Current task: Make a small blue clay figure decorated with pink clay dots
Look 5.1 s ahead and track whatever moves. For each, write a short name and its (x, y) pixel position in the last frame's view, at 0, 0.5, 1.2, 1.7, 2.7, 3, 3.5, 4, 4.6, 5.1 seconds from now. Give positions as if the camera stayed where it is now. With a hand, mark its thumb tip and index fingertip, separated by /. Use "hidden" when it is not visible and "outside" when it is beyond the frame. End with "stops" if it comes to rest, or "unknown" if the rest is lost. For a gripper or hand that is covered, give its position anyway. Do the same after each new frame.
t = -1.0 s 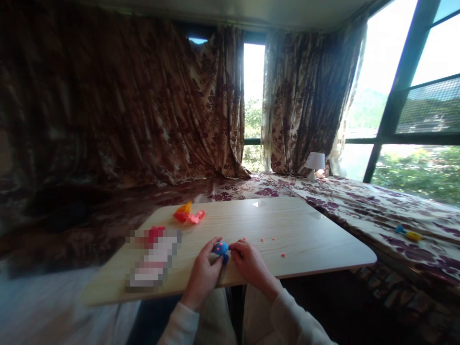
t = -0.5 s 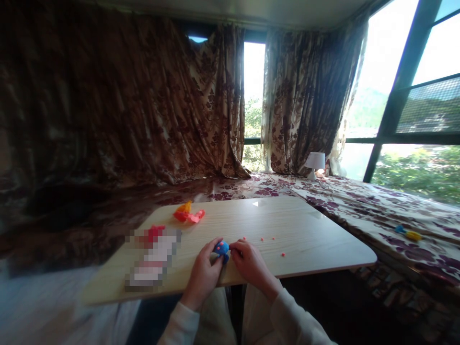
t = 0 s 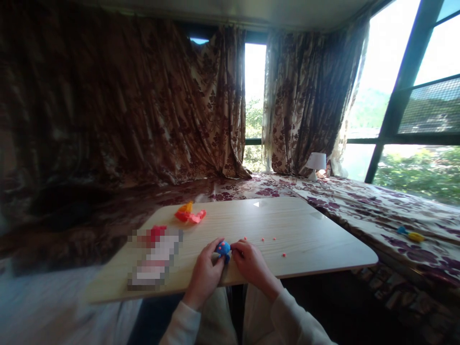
pink clay dot: (284, 255) (284, 255) (283, 253) (225, 246) (224, 246) hidden hidden hidden hidden hidden
right hand: (236, 250)/(226, 252) (281, 238)/(272, 237) (285, 252)/(285, 259) (227, 249)/(224, 254) (227, 246)/(227, 251) (229, 242)/(231, 248) (242, 244)/(240, 252) stops

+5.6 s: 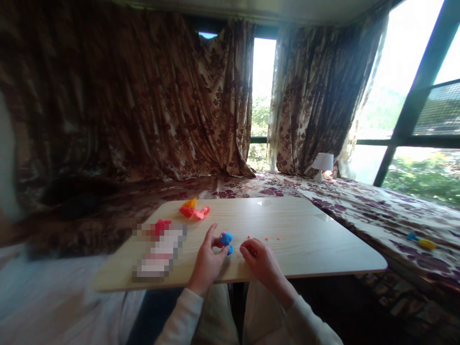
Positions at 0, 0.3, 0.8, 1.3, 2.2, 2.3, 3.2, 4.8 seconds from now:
pink clay dot: (249, 238) (249, 238) (249, 238) (249, 238) (249, 238) (249, 238) (233, 227) (221, 234)
left hand: (229, 246)/(218, 224) (236, 245)/(220, 223) (236, 246)/(221, 223) (219, 246)/(209, 224) stops
right hand: (242, 247)/(242, 253) (240, 247)/(241, 258) (245, 242)/(244, 256) (251, 237)/(245, 245) (260, 232)/(253, 235) (257, 235)/(249, 238) (233, 231)/(231, 226) (224, 235)/(220, 235)

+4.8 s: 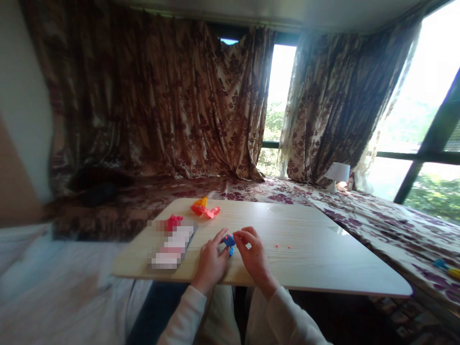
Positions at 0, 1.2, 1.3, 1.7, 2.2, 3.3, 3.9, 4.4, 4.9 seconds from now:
pink clay dot: (277, 246) (277, 246) (277, 246) (277, 246) (277, 246) (272, 242) (237, 238) (236, 238) hidden
right hand: (236, 236)/(232, 236) (234, 238)/(230, 239) (234, 238)/(230, 240) (236, 236)/(233, 240) (239, 235)/(237, 240) (268, 242)/(265, 245) (238, 239)/(234, 241) (240, 241)/(234, 242) (244, 251)/(231, 239)

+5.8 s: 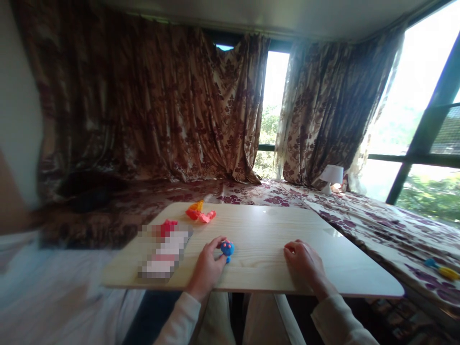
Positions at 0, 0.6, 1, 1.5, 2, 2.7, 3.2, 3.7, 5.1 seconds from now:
blue clay figure: (227, 249) (226, 248) (225, 249) (224, 243) (228, 235) (229, 237) (230, 236) (232, 236) (237, 242)
pink clay dot: (285, 250) (232, 244) (229, 243) hidden hidden hidden hidden hidden hidden
left hand: (225, 254)/(226, 238) (227, 251)/(226, 237) (226, 251)/(224, 236) (225, 245)/(223, 231) (231, 235)/(228, 226) (233, 238)/(231, 230) (231, 239)/(229, 226) (235, 240)/(230, 220) (240, 243)/(235, 224)
right hand: (288, 248)/(285, 252) (234, 246)/(231, 250) (233, 244)/(228, 248) (243, 246)/(233, 235) (250, 240)/(242, 232) (245, 246)/(231, 230) (245, 241)/(236, 229) (246, 241)/(240, 234) (251, 249)/(238, 231)

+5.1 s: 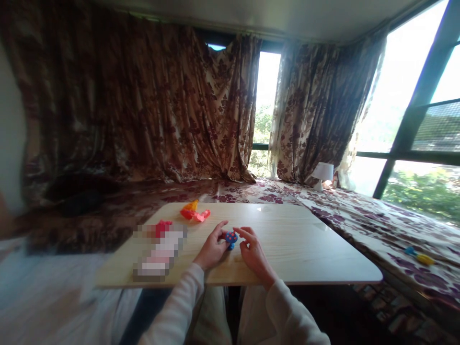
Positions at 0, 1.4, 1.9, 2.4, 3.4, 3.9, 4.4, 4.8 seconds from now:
pink clay lump: (202, 216) (202, 216) (202, 216) (202, 216) (203, 218) (206, 220) (210, 248) (206, 254)
left hand: (234, 240)/(230, 222) (233, 238)/(231, 225) (235, 240)/(233, 224) (229, 240)/(229, 221) (201, 219)/(205, 211) (207, 221)/(211, 219) (211, 254)/(216, 229) (213, 257)/(216, 250)
right hand: (245, 245)/(232, 228) (242, 239)/(233, 230) (246, 239)/(240, 229) (249, 238)/(243, 230) (252, 235)/(246, 226) (244, 236)/(237, 229) (217, 248)/(212, 251) (217, 254)/(212, 261)

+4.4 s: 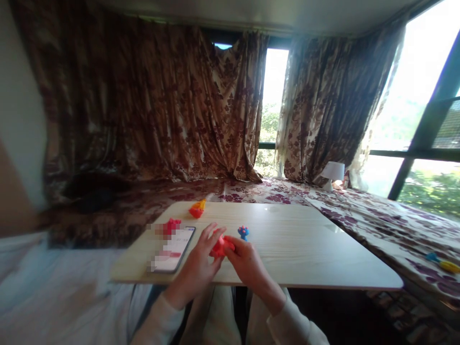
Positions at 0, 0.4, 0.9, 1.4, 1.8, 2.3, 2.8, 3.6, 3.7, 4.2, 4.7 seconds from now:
pink clay lump: (220, 247) (215, 253) (196, 231) (213, 216) (208, 218) stops
small pink clay piece: hidden hidden (254, 250) (255, 250) (245, 248) stops
left hand: (220, 253)/(225, 229) (222, 257)/(225, 250) (209, 227)/(210, 224) (216, 215)/(217, 210) (245, 248)/(246, 251) (243, 241)/(245, 249) (246, 244)/(247, 249) (243, 242)/(242, 239) (243, 243)/(242, 236) (243, 243)/(244, 240) (245, 245)/(246, 244)
right hand: (226, 247)/(221, 250) (226, 254)/(222, 261) (249, 247)/(249, 260) (256, 249)/(253, 252) (245, 248)/(244, 247) (247, 241)/(247, 242) (247, 242)/(247, 243) (245, 242)/(244, 244) (244, 243)/(242, 245) (242, 247)/(241, 241) (246, 241)/(243, 246)

